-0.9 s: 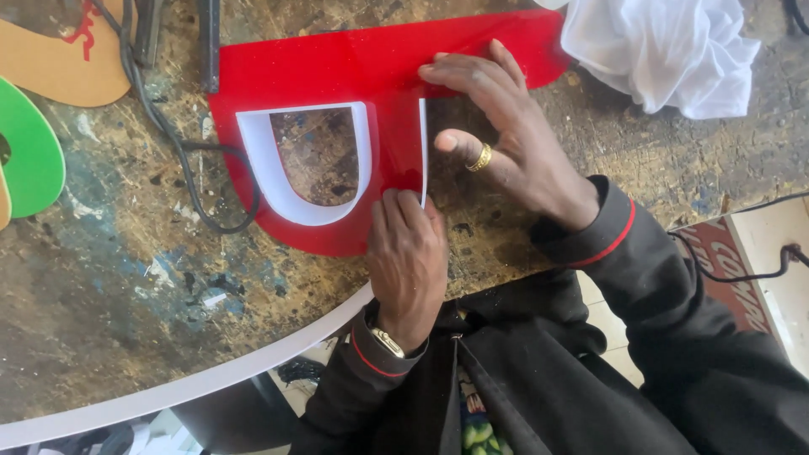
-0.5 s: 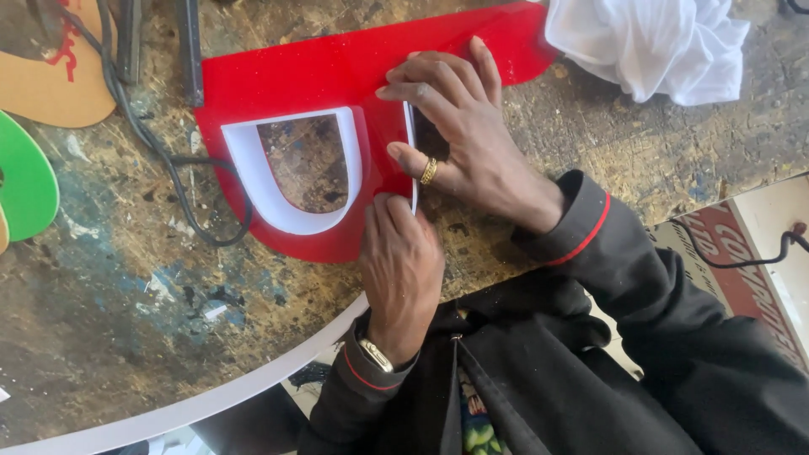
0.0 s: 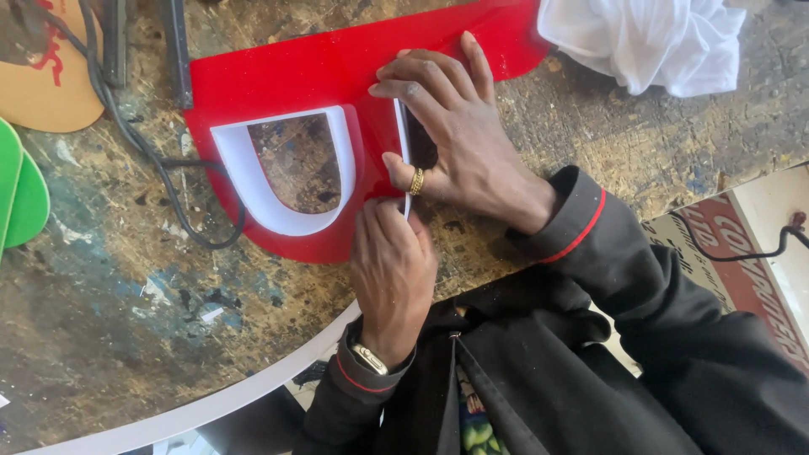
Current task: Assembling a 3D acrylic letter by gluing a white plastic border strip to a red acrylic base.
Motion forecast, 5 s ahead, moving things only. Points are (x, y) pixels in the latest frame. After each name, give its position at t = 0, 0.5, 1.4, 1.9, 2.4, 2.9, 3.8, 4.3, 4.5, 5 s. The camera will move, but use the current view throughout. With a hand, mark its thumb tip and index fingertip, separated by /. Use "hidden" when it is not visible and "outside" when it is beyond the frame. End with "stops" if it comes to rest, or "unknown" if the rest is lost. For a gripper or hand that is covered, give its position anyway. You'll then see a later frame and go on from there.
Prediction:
red acrylic letter P: (363, 95) (365, 95) (353, 98) (351, 98) (348, 99) (349, 98) (344, 100) (345, 93) (337, 91) (348, 81)
long white plastic border strip: (346, 318) (330, 344) (350, 338) (342, 335) (331, 330) (339, 321) (334, 317) (333, 319) (330, 318) (341, 308)
white glue bottle with nozzle: outside outside outside outside outside outside outside outside outside (387, 100)
left hand: (402, 212)/(402, 215) (394, 252)/(388, 246) (409, 237)/(398, 237) (407, 237)/(394, 235) (390, 239)/(395, 240) (384, 239)/(398, 230) (386, 235)/(395, 238) (389, 236)/(396, 250) (389, 232)/(395, 250) (397, 237)/(398, 235)
right hand: (378, 157)/(375, 94) (385, 157)/(379, 99) (379, 153)/(360, 85) (379, 151)/(361, 86) (378, 155)/(359, 88) (377, 155)/(358, 88) (374, 155)/(357, 87) (475, 53)/(476, 68) outside (422, 131)/(423, 83)

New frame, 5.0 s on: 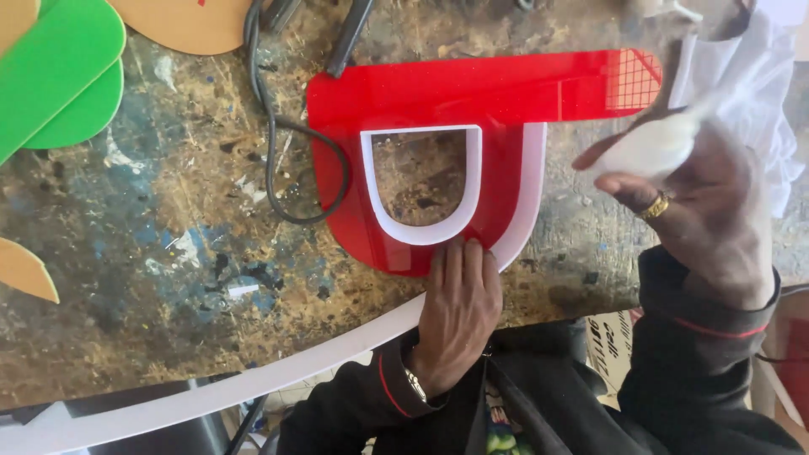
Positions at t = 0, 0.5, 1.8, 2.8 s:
white glue bottle with nozzle: (652, 148) (657, 169) (514, 186) (723, 124)
left hand: (483, 262)/(481, 260) (486, 259)/(479, 255) (491, 256)/(481, 256) (486, 244)/(491, 258)
right hand: (611, 178)/(614, 140) (594, 183)/(628, 147) (502, 196)/(499, 164) (676, 129)/(710, 100)

